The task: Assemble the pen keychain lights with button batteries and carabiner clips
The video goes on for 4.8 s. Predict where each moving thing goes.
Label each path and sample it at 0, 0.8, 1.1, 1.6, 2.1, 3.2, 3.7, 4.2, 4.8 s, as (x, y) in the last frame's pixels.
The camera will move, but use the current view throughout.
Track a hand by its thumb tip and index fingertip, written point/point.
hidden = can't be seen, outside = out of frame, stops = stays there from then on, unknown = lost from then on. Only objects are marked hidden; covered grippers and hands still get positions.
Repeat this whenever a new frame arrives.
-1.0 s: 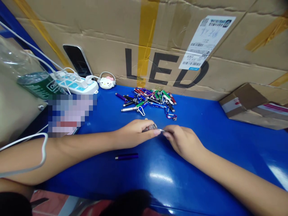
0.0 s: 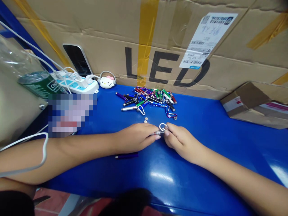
silver pen light: (156, 133) (153, 125) (151, 118) (145, 115) (139, 111) stops
silver carabiner clip: (163, 127) (168, 122) (165, 121) (148, 108) stops
purple pen light: (127, 156) (127, 156) (127, 156) (127, 156) (146, 135) (150, 130) (152, 133) (151, 133) (153, 164)
button battery: hidden hidden hidden (148, 124) (153, 134) (157, 128) (157, 134) hidden hidden
left hand: (159, 138)/(159, 140) (154, 128)/(159, 123) (150, 120)/(153, 118) (143, 113)/(140, 112) (144, 140)/(143, 138) (154, 135)/(153, 130) (155, 139)/(155, 134) (154, 138)/(155, 133) (153, 165)/(154, 163)
right hand: (163, 132)/(169, 138) (168, 126)/(173, 134) (168, 122)/(171, 126) (166, 124)/(162, 120) (159, 140)/(151, 132) (165, 132)/(160, 131) (163, 137)/(159, 136) (162, 139)/(157, 135) (153, 139)/(146, 124)

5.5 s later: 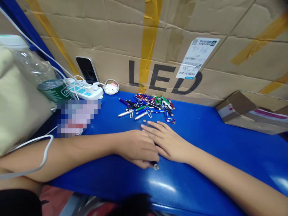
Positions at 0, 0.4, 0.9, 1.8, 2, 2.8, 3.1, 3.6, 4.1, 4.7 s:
purple pen light: (154, 164) (149, 133) (149, 131) (151, 143) (154, 158) (152, 133) (149, 126) stops
button battery: (144, 121) (144, 121) (144, 121) (144, 121) (147, 121) (158, 119) (162, 119) (153, 125) hidden hidden
left hand: (152, 163)/(152, 165) (153, 139)/(155, 136) (152, 136)/(154, 133) (153, 146)/(156, 145) (152, 158)/(156, 159) (153, 138)/(157, 135) (153, 131)/(155, 129) stops
right hand: (153, 147)/(143, 132) (157, 136)/(152, 137) (157, 133)/(152, 129) (152, 129)/(146, 121) (148, 131)/(140, 126) (153, 126)/(151, 128) (163, 117)/(162, 116) (159, 127)/(154, 128) (169, 121)/(168, 120) (170, 120)/(167, 120)

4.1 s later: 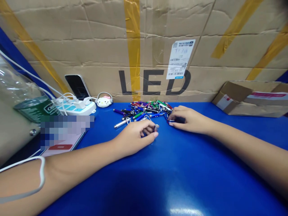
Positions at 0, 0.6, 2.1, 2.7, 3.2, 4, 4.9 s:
small pen end cap: hidden hidden hidden hidden (178, 120) (164, 128) (162, 131)
right hand: (172, 122)/(171, 122) (173, 122)/(170, 122) (166, 133)/(159, 132) (170, 126)/(162, 123) (179, 120)/(187, 124) (165, 126)/(172, 134) (163, 132)/(165, 141)

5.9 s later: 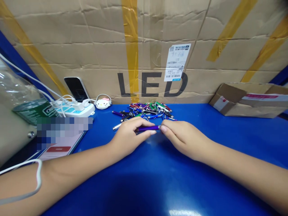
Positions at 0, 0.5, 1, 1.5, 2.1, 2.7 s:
purple pen light: (148, 128) (148, 132) (148, 133) (148, 128) (146, 128) (147, 134)
small pen end cap: (160, 127) (159, 132) (159, 132) (154, 125) (150, 127) (151, 132)
purple carabiner clip: (171, 120) (171, 120) (170, 121) (170, 122) (164, 126) (157, 137)
left hand: (154, 131)/(154, 128) (154, 135)/(155, 132) (155, 135)/(156, 133) (151, 129)/(153, 127) (153, 132)/(153, 130) (155, 135)/(150, 142)
right hand: (160, 127)/(166, 137) (164, 133)/(169, 137) (170, 123)/(173, 123) (173, 122)/(175, 125) (166, 126)/(168, 129) (159, 140)/(164, 140)

